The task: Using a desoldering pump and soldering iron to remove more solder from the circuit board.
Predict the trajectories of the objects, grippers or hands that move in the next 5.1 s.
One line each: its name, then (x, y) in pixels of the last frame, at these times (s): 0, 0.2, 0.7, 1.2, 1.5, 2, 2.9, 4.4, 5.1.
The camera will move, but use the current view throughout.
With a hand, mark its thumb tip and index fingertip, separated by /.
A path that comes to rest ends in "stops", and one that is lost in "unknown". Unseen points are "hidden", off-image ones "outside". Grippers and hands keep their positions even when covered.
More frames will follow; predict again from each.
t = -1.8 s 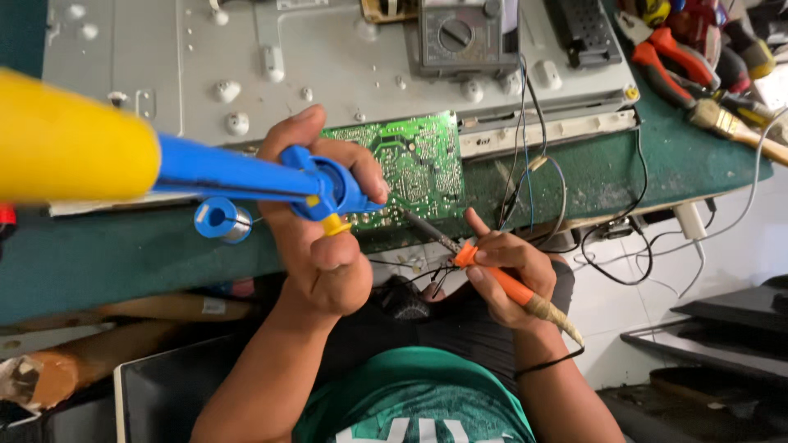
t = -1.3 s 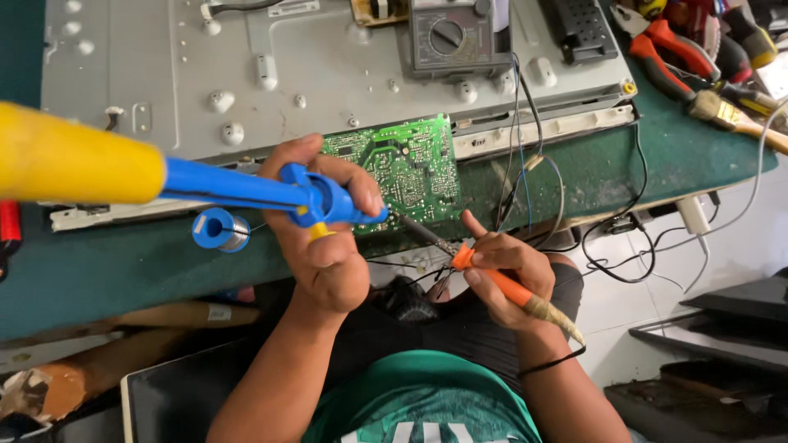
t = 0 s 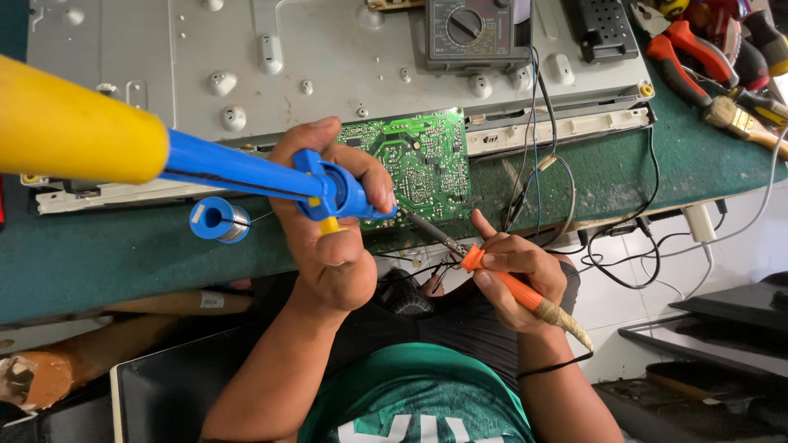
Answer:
blue and yellow desoldering pump: (295, 185) (298, 184) (300, 181) (316, 197) (279, 226) (443, 336) (491, 347) (149, 210) (163, 224)
orange-handled soldering iron: (484, 266) (483, 264) (483, 264) (484, 264) (509, 273) (579, 304) (631, 327) (548, 279) (501, 269)
left hand: (338, 227)/(335, 142) (342, 219)/(336, 141) (350, 220)/(340, 140) (372, 237)/(356, 159) (331, 250)/(313, 175) (451, 412)/(426, 322) (493, 432)/(503, 296) (235, 230)/(186, 207) (240, 237)/(186, 218)
right hand: (483, 278)/(491, 273) (484, 278)/(490, 273) (484, 278)/(490, 272) (486, 276)/(492, 271) (516, 286)/(520, 278) (630, 349)/(618, 319) (598, 281)/(630, 303) (561, 303)/(572, 289) (512, 287)/(524, 277)

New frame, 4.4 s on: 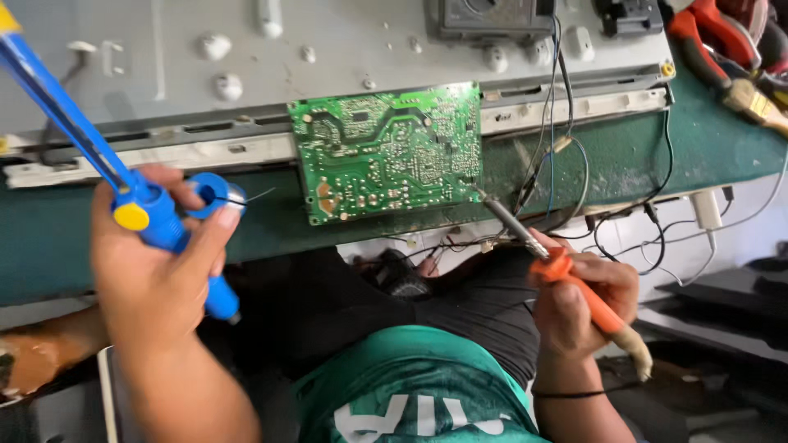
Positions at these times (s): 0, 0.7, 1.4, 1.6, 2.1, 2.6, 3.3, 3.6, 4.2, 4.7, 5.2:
blue and yellow desoldering pump: (129, 191) (146, 206) (317, 241) (327, 239) (328, 238) (324, 242) (338, 236) (343, 233) (339, 237) (239, 232) (165, 220)
orange-handled soldering iron: (558, 271) (509, 259) (496, 265) (492, 263) (489, 264) stops
blue spool of solder wire: (214, 198) (212, 206) (378, 248) (382, 244) (382, 244) (380, 244) (385, 241) (387, 239) (385, 237) (303, 223) (216, 211)
left hand: (226, 214)/(171, 188) (232, 220)/(172, 199) (398, 277)/(339, 234) (402, 266)/(336, 225) (404, 265)/(342, 229) (402, 265)/(340, 229) (407, 263)/(332, 221) (408, 262)/(335, 221) (407, 258)/(331, 221) (329, 237)/(268, 219) (240, 219)/(178, 213)
right hand: (572, 296)/(582, 281) (521, 279)/(533, 268) (505, 283)/(510, 274) (502, 285)/(509, 273) stops

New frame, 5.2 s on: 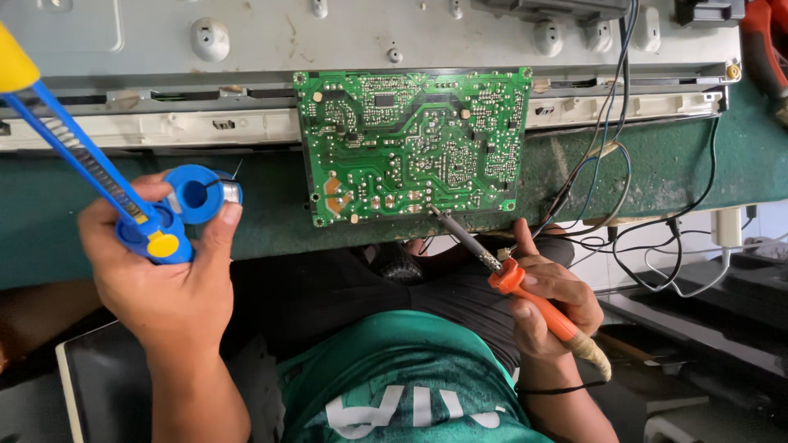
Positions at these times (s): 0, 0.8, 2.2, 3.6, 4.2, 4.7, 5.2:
blue and yellow desoldering pump: (135, 214) (136, 214) (135, 210) (136, 214) (133, 218) (63, 313) hidden
left hand: (231, 212)/(153, 206) (234, 217)/(154, 205) (236, 216)/(158, 203) (234, 216)/(155, 206) (232, 215)/(153, 209) (234, 272)/(125, 269) (484, 292)/(504, 288)

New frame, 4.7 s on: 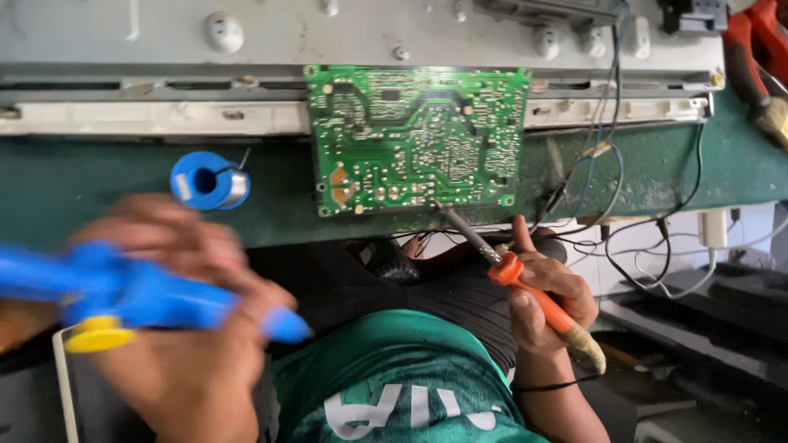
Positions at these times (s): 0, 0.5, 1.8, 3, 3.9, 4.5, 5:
blue and yellow desoldering pump: (86, 285) hidden (280, 214) (286, 210) stops
orange-handled soldering iron: (511, 273) (509, 275) (509, 277) (505, 282) (490, 292) stops
left hand: (248, 255)/(147, 246) (485, 284)/(504, 280) (345, 228)/(295, 197) (340, 227)/(297, 193) stops
right hand: (525, 299)/(527, 287) (524, 295)/(534, 289) (523, 302)/(528, 290) (513, 311)/(518, 297) (485, 322)/(501, 312) (483, 321)/(495, 314) (482, 320)/(493, 315)

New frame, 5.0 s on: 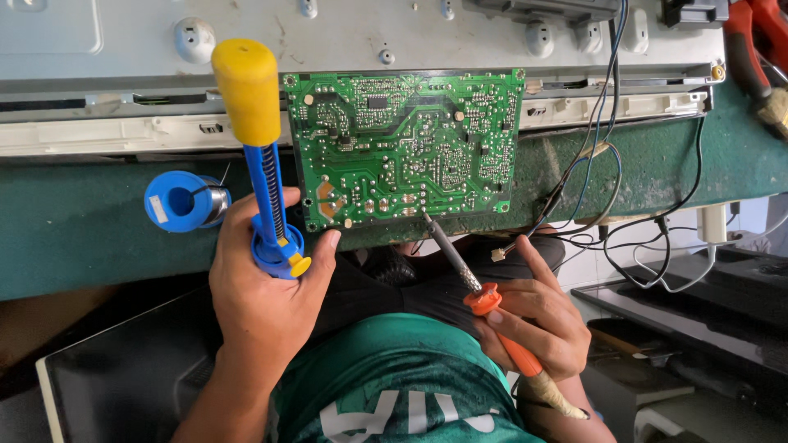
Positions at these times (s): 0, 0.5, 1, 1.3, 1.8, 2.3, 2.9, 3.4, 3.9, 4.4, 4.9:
blue and yellow desoldering pump: (272, 226) (268, 225) (266, 224) (242, 235) (73, 381) (327, 308) (384, 279) (388, 271) (399, 263) (406, 260) (422, 264)
left hand: (331, 240)/(288, 210) (332, 240)/(292, 213) (334, 242)/(290, 210) (350, 279)/(265, 210) outside/(130, 271) outside/(372, 193) (441, 398)/(402, 181) (446, 343)/(415, 183) (464, 317)/(434, 184) (464, 314)/(439, 182) (474, 363)/(446, 181)

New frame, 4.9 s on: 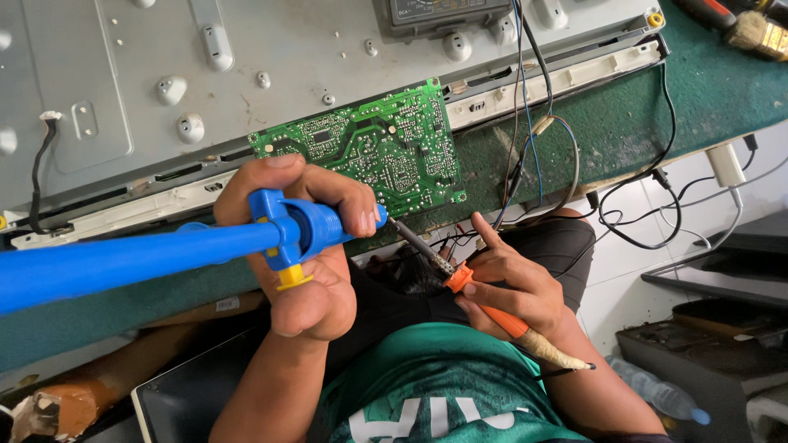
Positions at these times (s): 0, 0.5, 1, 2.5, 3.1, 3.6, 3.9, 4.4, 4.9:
blue and yellow desoldering pump: (265, 236) (302, 263) (393, 290) (404, 323) (143, 267) (320, 273) (323, 277) (328, 278) (345, 276)
orange-handled soldering iron: (464, 282) (488, 286) (633, 275) (589, 257) (507, 259) (465, 255) (459, 254) (460, 270) (466, 296)
blue spool of solder wire: (192, 228) (192, 228) (192, 228) (192, 228) (183, 237) (359, 298) (366, 303) (375, 315) (378, 311)
left hand: (301, 294)/(295, 181) (342, 317)/(335, 211) (399, 361)/(383, 293) (407, 362)/(376, 320) (226, 266)/(157, 255) (381, 346)/(360, 282) (387, 342)/(363, 279) (395, 346)/(371, 288) (419, 338)/(375, 288)
right hand: (464, 307)/(467, 300) (491, 317)/(494, 305) (683, 335)/(660, 301) (618, 306)/(625, 275) (524, 279)/(538, 268) (448, 316)/(479, 287) (436, 305)/(469, 286) (438, 323)/(472, 304) (443, 335)/(469, 340)

